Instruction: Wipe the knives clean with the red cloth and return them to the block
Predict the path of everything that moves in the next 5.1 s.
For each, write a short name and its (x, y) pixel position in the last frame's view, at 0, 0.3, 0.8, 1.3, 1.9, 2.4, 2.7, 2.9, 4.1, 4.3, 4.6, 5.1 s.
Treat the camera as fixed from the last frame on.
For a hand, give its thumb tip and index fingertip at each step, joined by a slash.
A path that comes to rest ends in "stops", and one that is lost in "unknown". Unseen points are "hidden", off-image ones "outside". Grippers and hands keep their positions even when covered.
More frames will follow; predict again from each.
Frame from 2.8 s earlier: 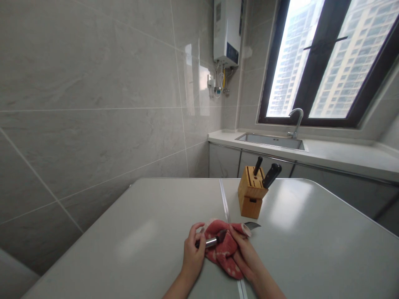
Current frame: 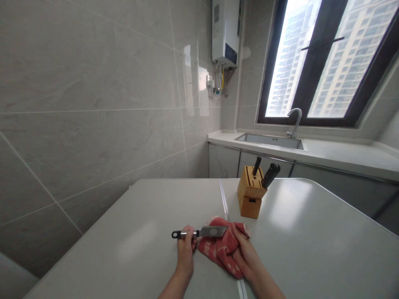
kitchen knife with black and silver handle: (209, 232) (207, 231) (194, 228) (199, 225) (197, 221) (209, 228) (212, 229) (214, 230) (206, 228) (204, 228) (199, 227) (199, 218)
left hand: (192, 227)/(194, 237) (188, 225)/(191, 233) (176, 221)/(181, 229) (181, 221)/(186, 230) (181, 222)/(188, 230) (194, 225)/(197, 234) (198, 227)/(199, 239) (201, 229)/(202, 241) (188, 224)/(193, 234) (185, 223)/(191, 231) (179, 222)/(185, 229) (186, 223)/(191, 227)
right hand: (233, 226)/(228, 225) (232, 226)/(230, 225) (231, 227)/(226, 225) (231, 228)/(228, 231) (227, 232)/(225, 229) (225, 233)/(223, 230) (226, 230)/(222, 229) (227, 229)/(223, 228) (232, 227)/(227, 226) stops

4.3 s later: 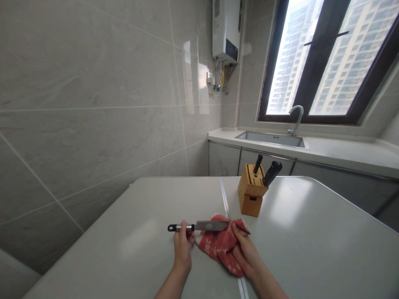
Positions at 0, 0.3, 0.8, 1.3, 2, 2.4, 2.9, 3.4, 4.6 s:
kitchen knife with black and silver handle: (205, 226) (199, 225) (200, 216) (218, 231) (225, 229) (227, 228) (230, 230) stops
left hand: (186, 221)/(191, 229) (180, 220)/(186, 227) (186, 221)/(192, 225) (207, 232)/(208, 244) (204, 229)/(213, 239) (210, 233)/(214, 241) (215, 238)/(217, 247) (215, 239)/(215, 252) (217, 242)/(215, 251)
right hand: (233, 224)/(229, 224) (233, 224)/(227, 222) (231, 226)/(228, 226) (226, 231)/(222, 226) (226, 231)/(223, 228) stops

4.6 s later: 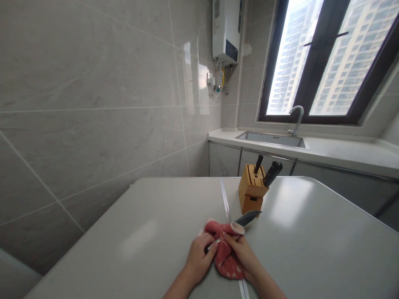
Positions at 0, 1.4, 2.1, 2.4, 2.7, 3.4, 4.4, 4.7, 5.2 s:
kitchen knife with black and silver handle: (231, 231) (227, 223) (226, 221) (224, 221) (230, 230) (231, 232) (230, 229) (229, 229) (227, 225)

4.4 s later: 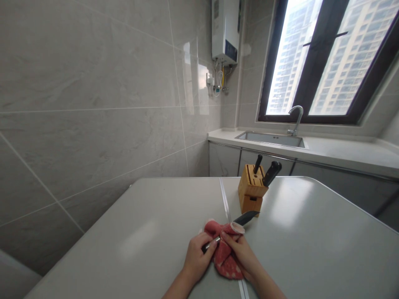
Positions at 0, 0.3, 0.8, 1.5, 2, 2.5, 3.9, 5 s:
kitchen knife with black and silver handle: (229, 229) (229, 229) (226, 225) (226, 223) (229, 228) (229, 228) (225, 221) (228, 227)

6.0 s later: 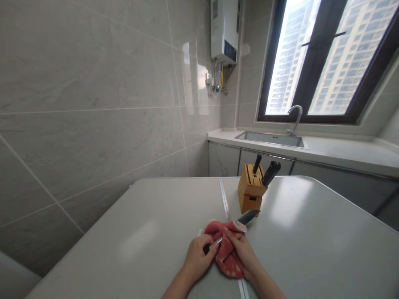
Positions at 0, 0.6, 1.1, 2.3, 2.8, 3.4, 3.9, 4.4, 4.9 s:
kitchen knife with black and silver handle: (231, 229) (225, 223) (226, 219) (233, 220) (232, 223) (232, 219) (231, 217) (234, 216) (231, 217)
left hand: (217, 243)/(212, 253) (212, 235)/(212, 245) (209, 234)/(211, 245) (212, 235)/(211, 249) (218, 243)/(212, 249) (216, 241)/(213, 252) (214, 239)/(215, 254) (219, 246)/(214, 254) (217, 242)/(216, 255)

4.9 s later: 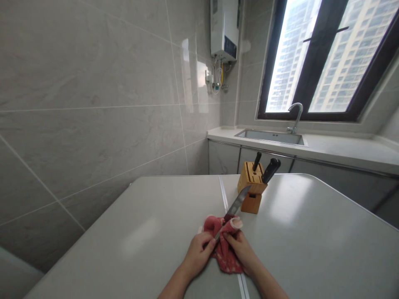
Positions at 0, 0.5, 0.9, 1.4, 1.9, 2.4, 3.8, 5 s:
left hand: (216, 239)/(215, 252) (213, 236)/(215, 250) (213, 236)/(214, 249) (213, 235)/(215, 250) (220, 244)/(215, 239) (219, 244)/(216, 243) (215, 238)/(215, 251) (219, 242)/(218, 247)
right hand: (224, 231)/(223, 226) (224, 232)/(223, 225) (219, 240)/(221, 225) (222, 234)/(221, 228) (224, 231)/(222, 228) (225, 230)/(223, 226) (220, 238)/(220, 226) (224, 231)/(222, 227)

